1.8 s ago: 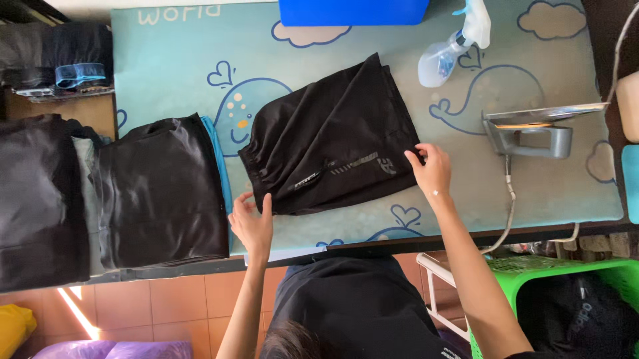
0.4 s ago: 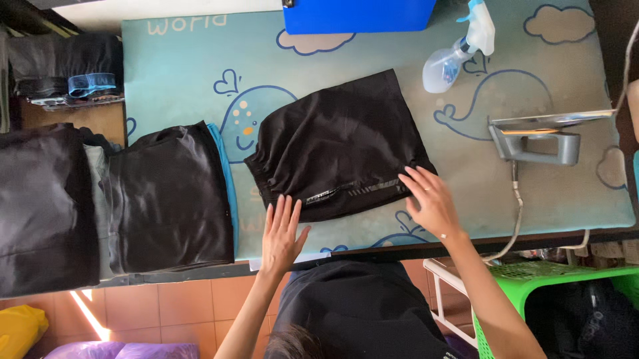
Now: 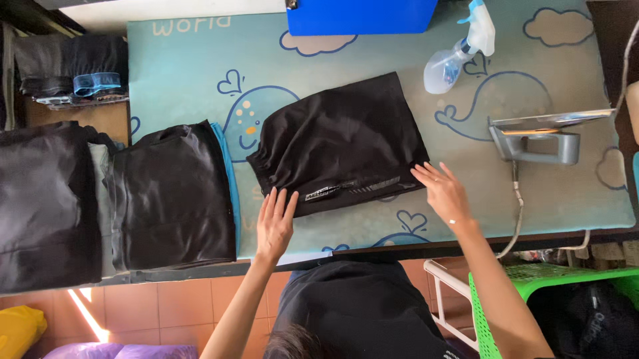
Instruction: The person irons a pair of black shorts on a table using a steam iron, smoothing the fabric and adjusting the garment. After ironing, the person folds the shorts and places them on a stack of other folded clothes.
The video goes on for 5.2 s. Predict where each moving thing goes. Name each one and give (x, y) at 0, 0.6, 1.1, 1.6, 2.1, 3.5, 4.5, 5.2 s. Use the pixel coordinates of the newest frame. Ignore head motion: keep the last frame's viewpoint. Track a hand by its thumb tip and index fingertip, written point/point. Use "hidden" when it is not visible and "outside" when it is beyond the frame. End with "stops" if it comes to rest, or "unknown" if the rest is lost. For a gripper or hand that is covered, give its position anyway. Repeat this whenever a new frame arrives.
black shorts with printed stripe: (339, 146) (353, 202) (343, 169) (348, 168) (349, 179) stops
grey steam iron: (541, 138) (541, 138) (541, 138) (541, 138) (541, 138) (480, 144) (485, 161) (443, 135)
left hand: (286, 208)/(295, 194) (263, 186)/(263, 175) (266, 145)/(249, 152) (275, 183)/(267, 184) (341, 196)/(343, 181) (426, 213)/(414, 175) (409, 193)/(407, 170) (377, 155)/(364, 131)
right hand: (428, 183)/(412, 171) (445, 151)/(449, 146) (415, 123)/(425, 126) (420, 184)/(427, 193) (411, 191)/(421, 182) (456, 135)/(474, 142) (464, 141)/(484, 149) (428, 122)/(446, 127)

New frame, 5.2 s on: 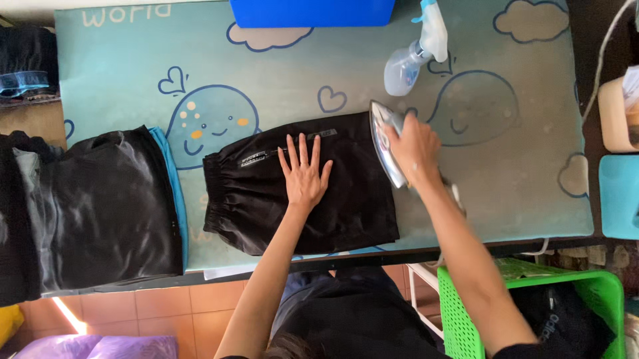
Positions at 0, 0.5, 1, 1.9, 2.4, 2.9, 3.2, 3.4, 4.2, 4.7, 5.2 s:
grey steam iron: (393, 146) (393, 175) (356, 205) (327, 234) (321, 243) (279, 243) (271, 232) (278, 236) (309, 193) (290, 176) (330, 176)
left hand: (332, 160)/(319, 134) (329, 160)/(319, 135) (316, 195)/(301, 170) (271, 211)/(265, 190) (221, 218)/(213, 208) (234, 212)/(222, 209) (231, 215)/(221, 213) (228, 212)/(217, 210) (225, 211)/(219, 212) (228, 180)/(211, 181) (229, 180)/(207, 177)
right hand: (383, 127)/(404, 132) (390, 156)/(409, 166) (347, 194)/(371, 188) (317, 249)/(328, 229) (314, 245)/(329, 222) (271, 255)/(284, 237) (263, 229)/(283, 212) (279, 240)/(296, 220) (303, 195)/(321, 180) (282, 184)/(298, 171) (324, 173)/(345, 160)

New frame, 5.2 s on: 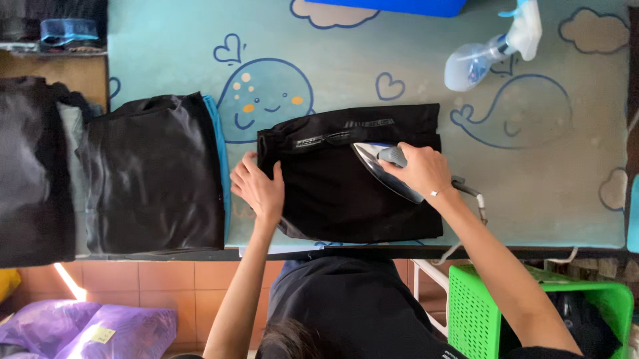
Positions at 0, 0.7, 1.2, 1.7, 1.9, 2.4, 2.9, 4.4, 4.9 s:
grey steam iron: (393, 170) (420, 170) (408, 147) (380, 124) (412, 148) (402, 188) (407, 203) (465, 186) (512, 161)
left hand: (280, 163)/(258, 157) (347, 202)/(337, 157) (323, 166)/(317, 149) (305, 155)/(296, 142) (329, 158)/(321, 134) (339, 184)/(337, 158) (307, 183)/(317, 162) (350, 190)/(334, 164) (310, 153)/(310, 134)
right hand: (382, 165)/(401, 154) (413, 161)/(434, 161) (399, 137)/(420, 139) (360, 117)/(378, 116) (397, 133)/(424, 140) (393, 174)/(415, 183) (400, 193)/(421, 191) (459, 167)/(476, 178) (512, 173)/(512, 177)

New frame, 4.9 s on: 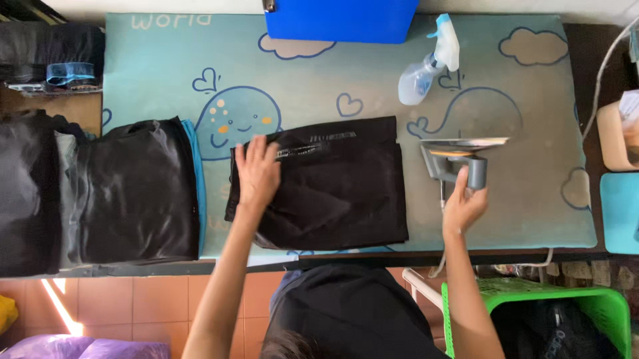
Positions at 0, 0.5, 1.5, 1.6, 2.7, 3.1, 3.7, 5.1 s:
black shorts with printed stripe: (319, 185) (319, 189) (308, 63) (311, 94) (318, 172) stops
grey steam iron: (457, 160) (460, 158) (460, 158) (460, 158) (460, 158) (438, 127) (340, 170) (382, 130)
left hand: (279, 166)/(277, 148) (264, 166)/(257, 140) (216, 80)/(222, 80) (237, 132)/(244, 132) (337, 224)/(336, 192) (302, 216)/(290, 199) (317, 222)/(274, 195) (336, 216)/(323, 182)
right hand: (463, 172)/(465, 177) (366, 132)/(365, 111) (384, 92)/(379, 84) (387, 142)/(381, 133) (417, 207)/(438, 196) (432, 143)/(454, 139) (328, 177)/(344, 165) (371, 115)/(394, 118)

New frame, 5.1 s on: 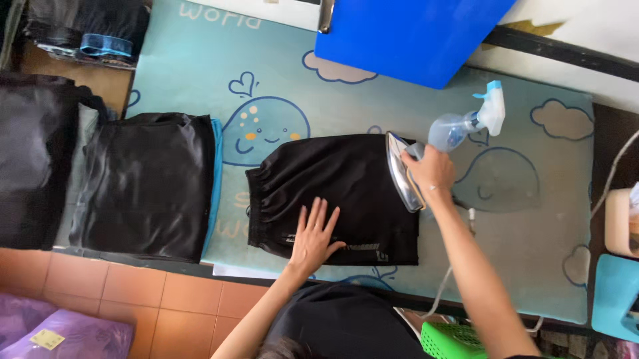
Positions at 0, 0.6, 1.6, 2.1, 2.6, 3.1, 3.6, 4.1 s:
grey steam iron: (409, 172) (344, 201) (339, 168) (336, 160) (362, 155) (383, 177) (376, 211) (377, 217)
left hand: (345, 245)/(340, 210) (313, 249)/(314, 240) (254, 172)/(250, 178) (272, 166)/(271, 168) (291, 183)/(278, 169) (326, 206)/(319, 177) (336, 231)/(327, 204) (324, 253)/(323, 226)
right hand: (401, 153)/(421, 161) (326, 215)/(337, 202) (323, 181)/(335, 166) (317, 176)/(329, 162) (344, 146)/(366, 147) (372, 163)/(394, 171) (362, 208)/(380, 203) (362, 225)/(375, 211)

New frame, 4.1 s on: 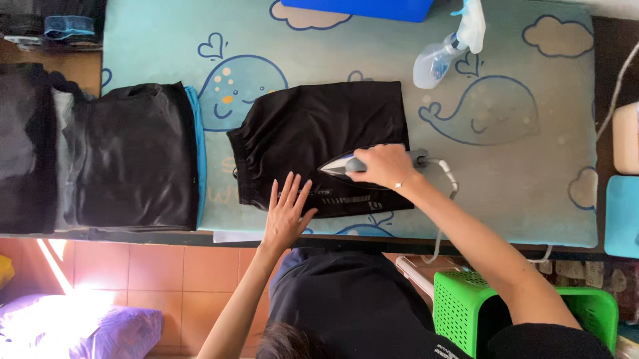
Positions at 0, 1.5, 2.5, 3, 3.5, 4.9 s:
black shorts with printed stripe: (323, 150) (323, 150) (316, 150) (280, 152) (284, 154) (320, 154)
grey steam iron: (366, 167) (487, 127) (487, 141) stops
left hand: (318, 209)/(312, 181) (361, 219)/(367, 194) (332, 175)/(332, 156) (260, 152)/(247, 142) (270, 166)/(260, 156) (343, 98)/(347, 84)
right hand: (353, 176)/(365, 162) (499, 133)/(495, 143) (364, 160)/(373, 148) (244, 194)/(244, 184) (296, 145)/(297, 135) (390, 165)/(402, 176)

